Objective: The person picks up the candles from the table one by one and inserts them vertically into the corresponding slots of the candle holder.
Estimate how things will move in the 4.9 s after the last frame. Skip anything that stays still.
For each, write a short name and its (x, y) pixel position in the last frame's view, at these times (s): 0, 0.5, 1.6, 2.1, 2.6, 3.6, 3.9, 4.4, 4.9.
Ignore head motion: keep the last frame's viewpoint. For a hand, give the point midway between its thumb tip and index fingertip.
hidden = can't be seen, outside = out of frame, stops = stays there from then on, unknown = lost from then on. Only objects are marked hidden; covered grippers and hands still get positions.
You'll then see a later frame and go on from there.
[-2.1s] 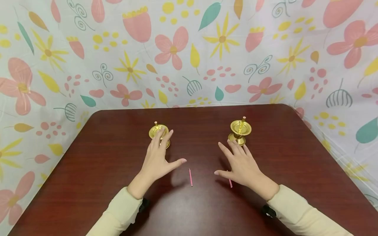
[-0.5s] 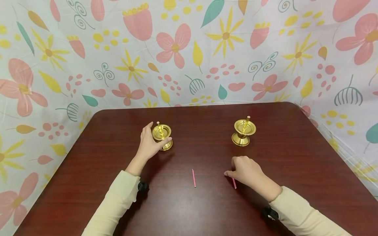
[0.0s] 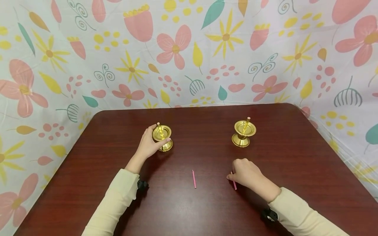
thin pink candle: (234, 181) (235, 181) (235, 179) (229, 169) (225, 163) (210, 149) (205, 146) (197, 140) (186, 133)
right hand: (239, 178) (239, 178) (240, 178) (236, 170) (232, 164) (218, 151) (212, 148) (202, 142) (191, 135)

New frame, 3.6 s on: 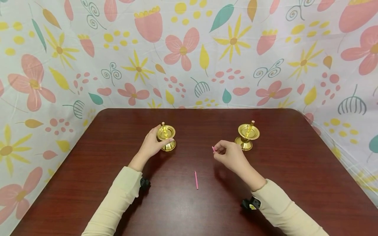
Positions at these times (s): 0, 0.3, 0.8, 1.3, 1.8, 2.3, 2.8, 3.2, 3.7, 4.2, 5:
thin pink candle: (214, 151) (210, 147) (201, 142) (191, 134) (183, 130) (175, 126) (173, 122) (169, 119) (165, 119) stops
right hand: (221, 153) (216, 149) (207, 143) (195, 136) (188, 130) (180, 128) (177, 122) (174, 118) (171, 116) (169, 115) (167, 117)

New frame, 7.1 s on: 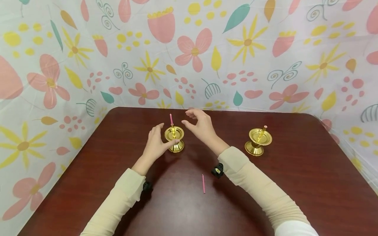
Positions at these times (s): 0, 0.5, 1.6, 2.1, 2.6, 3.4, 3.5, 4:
left hand: (177, 132) (178, 140) (204, 164) (210, 179) (211, 184) (209, 183) stops
right hand: (190, 118) (208, 117) (251, 120) (270, 126) (272, 131) (268, 137) stops

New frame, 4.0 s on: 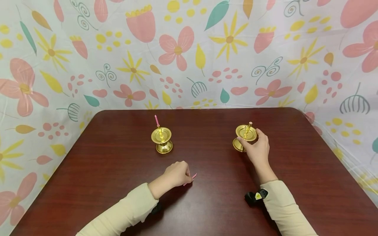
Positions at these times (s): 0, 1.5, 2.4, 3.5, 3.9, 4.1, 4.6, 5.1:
thin pink candle: (190, 180) (192, 174) (195, 166) (209, 150) (216, 140) (218, 138) (227, 132) (231, 125)
left hand: (196, 182) (197, 176) (201, 169) (216, 153) (223, 143) (226, 140) (234, 132) (238, 125)

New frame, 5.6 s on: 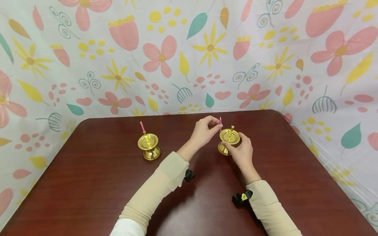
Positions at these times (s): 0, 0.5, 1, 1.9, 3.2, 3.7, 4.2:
thin pink candle: (220, 125) (226, 121) (231, 119) (234, 119) (235, 119) (235, 120) hidden
left hand: (228, 124) (233, 122) (238, 120) (241, 120) stops

